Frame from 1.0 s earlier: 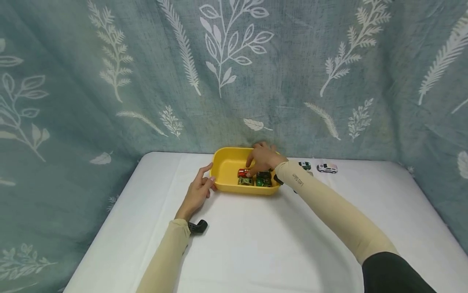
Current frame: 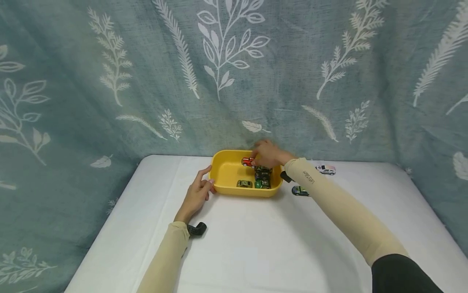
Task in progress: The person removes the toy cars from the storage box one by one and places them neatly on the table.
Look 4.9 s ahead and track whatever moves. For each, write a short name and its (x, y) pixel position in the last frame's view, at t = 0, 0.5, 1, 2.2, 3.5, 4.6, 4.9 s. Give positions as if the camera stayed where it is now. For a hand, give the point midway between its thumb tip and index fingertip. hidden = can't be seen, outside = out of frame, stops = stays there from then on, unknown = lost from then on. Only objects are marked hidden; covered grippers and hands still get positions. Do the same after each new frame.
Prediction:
red toy car: (249, 162) (272, 155) (307, 161) (332, 180) (327, 180) hidden hidden
right hand: (256, 160) (279, 155) (309, 160) (335, 177) (331, 178) (272, 163) (260, 172)

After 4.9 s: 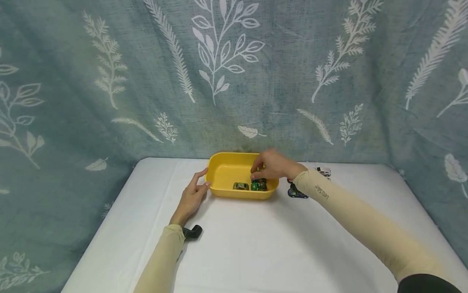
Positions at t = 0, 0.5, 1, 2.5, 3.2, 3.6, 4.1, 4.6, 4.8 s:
olive green toy car: (241, 186) (241, 186) (239, 186) (237, 182) (270, 171) (304, 172) (332, 190) (328, 194) (328, 195)
right hand: (256, 175) (252, 184) (248, 186) (244, 181) (275, 170) (308, 174) (337, 191) (332, 193) (332, 195)

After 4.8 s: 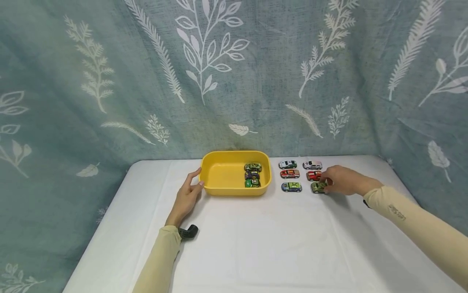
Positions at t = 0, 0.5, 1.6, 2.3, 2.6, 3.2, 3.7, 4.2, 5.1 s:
black and lime patterned toy car: (253, 167) (253, 167) (253, 167) (253, 167) (252, 167) (251, 165) (257, 152) (308, 147) (337, 166)
right hand: (324, 187) (321, 185) (265, 159) (256, 163) (255, 165) (255, 163) (262, 151) (310, 147) (340, 163)

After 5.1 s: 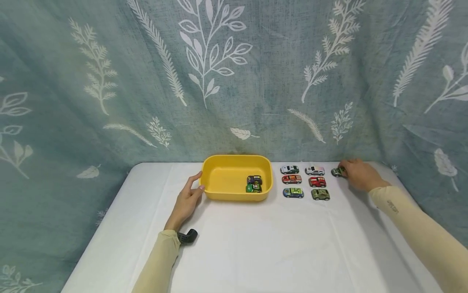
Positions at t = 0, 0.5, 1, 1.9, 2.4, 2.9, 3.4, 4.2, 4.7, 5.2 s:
dark blue toy car: (254, 180) (254, 180) (254, 180) (254, 180) (254, 180) (254, 179) (254, 180) (257, 164) (284, 162) (331, 174)
right hand: (343, 169) (339, 166) (315, 156) (264, 166) (259, 169) (256, 174) (256, 178) (259, 164) (287, 163) (332, 174)

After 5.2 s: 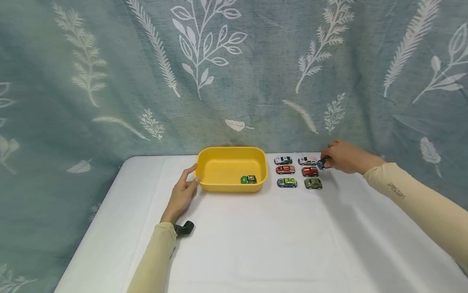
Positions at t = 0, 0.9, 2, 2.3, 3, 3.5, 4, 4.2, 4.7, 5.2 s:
dark blue toy car: (324, 164) (335, 172) stops
bright green toy car: (249, 179) (249, 179) (249, 179) (249, 179) (249, 179) (248, 179) (248, 178) (246, 172) (261, 155) (290, 157)
right hand: (324, 164) (335, 170) (334, 164) (318, 148) (255, 162) (253, 178) (253, 177) (251, 171) (265, 155) (292, 156)

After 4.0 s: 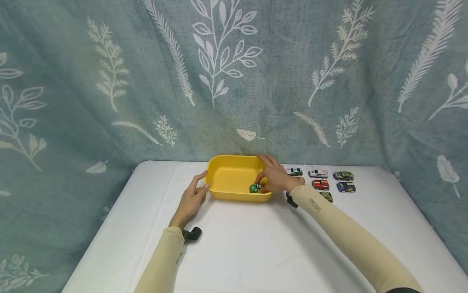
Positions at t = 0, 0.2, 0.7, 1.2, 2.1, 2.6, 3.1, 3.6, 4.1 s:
bright green toy car: (257, 188) (255, 182) (271, 165) (301, 169) (352, 199) stops
right hand: (262, 187) (261, 181) (275, 165) (302, 168) (352, 198) stops

